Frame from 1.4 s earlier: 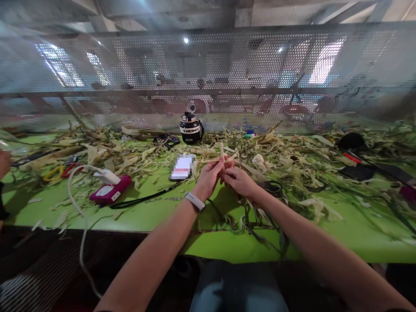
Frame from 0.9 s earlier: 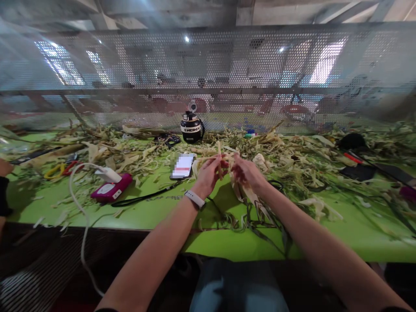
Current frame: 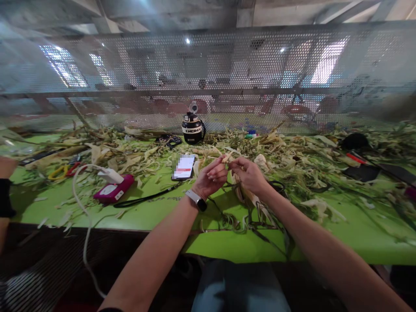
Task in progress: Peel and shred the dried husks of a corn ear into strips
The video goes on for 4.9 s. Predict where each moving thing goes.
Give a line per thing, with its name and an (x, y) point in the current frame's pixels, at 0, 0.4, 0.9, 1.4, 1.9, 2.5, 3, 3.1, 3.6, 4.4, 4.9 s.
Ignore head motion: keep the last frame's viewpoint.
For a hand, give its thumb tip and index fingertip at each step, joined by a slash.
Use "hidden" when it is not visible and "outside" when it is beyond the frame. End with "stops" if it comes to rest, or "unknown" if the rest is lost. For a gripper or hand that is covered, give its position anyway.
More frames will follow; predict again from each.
left hand: (220, 159)/(224, 157) (224, 160)/(224, 155) (224, 160)/(219, 153) (230, 164)/(229, 160) (232, 165)/(231, 160) (225, 162)/(223, 161) (226, 167)/(231, 163) (226, 166)/(230, 160) (233, 165)/(232, 158) (228, 168)/(233, 164) (235, 170)/(234, 165)

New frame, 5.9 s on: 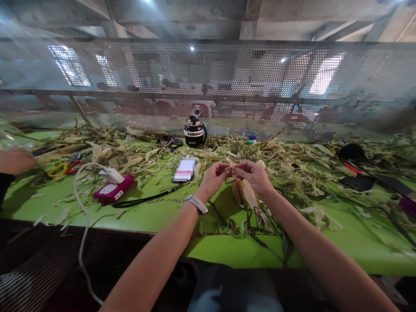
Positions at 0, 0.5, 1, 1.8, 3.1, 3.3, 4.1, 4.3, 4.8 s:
left hand: (235, 172)/(230, 168) (232, 172)/(230, 169) (232, 172)/(233, 169) (235, 173)/(232, 171) (239, 177)/(236, 179) (241, 179)/(238, 180) (242, 182)/(240, 184) (241, 181)/(240, 185) (236, 172)/(235, 170)

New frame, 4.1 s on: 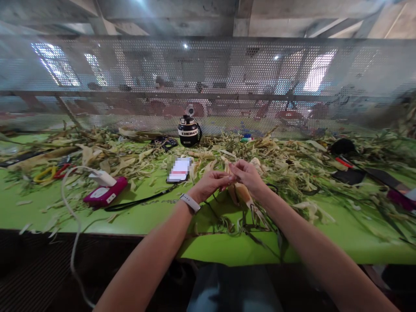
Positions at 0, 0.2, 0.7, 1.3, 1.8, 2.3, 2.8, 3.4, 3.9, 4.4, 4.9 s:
left hand: (236, 180)/(235, 182) (235, 179)/(235, 183) (230, 170)/(229, 168) (228, 169)/(225, 168) (229, 170)/(227, 170) (225, 164)/(224, 164) (227, 166)/(227, 163) (229, 167)/(227, 165) (222, 164)/(218, 161) (228, 171)/(222, 162) (229, 170)/(229, 167)
right hand: (229, 165)/(235, 172) (232, 161)/(238, 172) (229, 164)/(231, 175) (228, 168)/(231, 176) (233, 163)/(237, 173) (227, 170)/(230, 179) (228, 168)/(231, 177) (227, 168)/(226, 175) (228, 169)/(229, 176) (236, 164)/(235, 170) (232, 165)/(233, 165)

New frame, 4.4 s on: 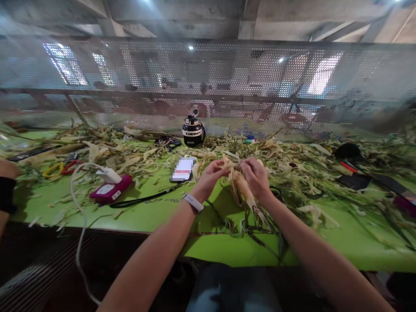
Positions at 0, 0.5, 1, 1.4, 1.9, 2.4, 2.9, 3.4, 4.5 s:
left hand: (231, 172)/(225, 163) (232, 171)/(233, 168) (236, 173)/(233, 178) (242, 183)/(240, 186) (238, 177)/(236, 182) (241, 183)/(240, 191) (237, 173)/(237, 181) (237, 175)/(231, 183) (229, 164)/(224, 169)
right hand: (239, 165)/(238, 171) (235, 166)/(237, 166) (233, 166)/(235, 171) (235, 166)/(237, 171) (231, 169)/(231, 172) (233, 170)/(233, 173) (236, 162)/(237, 175) (235, 161)/(242, 175) (229, 171)/(232, 177)

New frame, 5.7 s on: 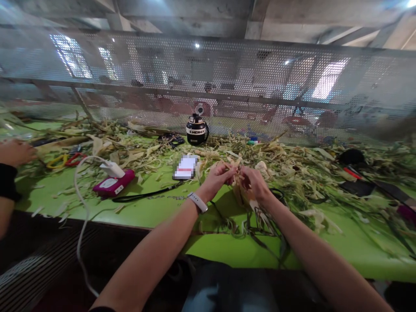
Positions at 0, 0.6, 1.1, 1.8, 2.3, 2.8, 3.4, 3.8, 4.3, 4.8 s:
left hand: (238, 169)/(235, 173) (244, 176)/(238, 182) (237, 168)/(233, 173) (232, 163)/(231, 168) (232, 164)/(230, 160) (235, 167)/(231, 164) (236, 167)/(233, 169) (239, 170)/(236, 171) (242, 177)/(237, 182) (246, 181)/(241, 187)
right hand: (240, 166)/(244, 182) (239, 164)/(245, 179) (234, 170)/(238, 183) (239, 166)/(242, 178) (232, 169)/(235, 178) (229, 174)/(234, 183) (237, 166)/(239, 179) (244, 164)/(245, 179) (238, 165)/(243, 177) (237, 168)/(233, 171)

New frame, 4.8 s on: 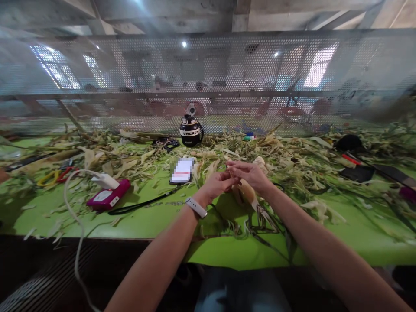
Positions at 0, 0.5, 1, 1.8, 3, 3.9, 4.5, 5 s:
left hand: (244, 179)/(240, 186) (244, 180)/(240, 184) (244, 182)/(243, 188) (242, 181)/(240, 186) (237, 170)/(234, 171) (239, 174)/(237, 173) (235, 166)/(232, 174) (227, 163)/(228, 171)
right hand: (234, 167)/(230, 170) (230, 173)/(229, 172) (232, 170)/(235, 172) (236, 163)/(245, 177) (237, 162)/(240, 172) (236, 166)/(233, 171) (242, 163)/(238, 162) (235, 168)/(236, 166)

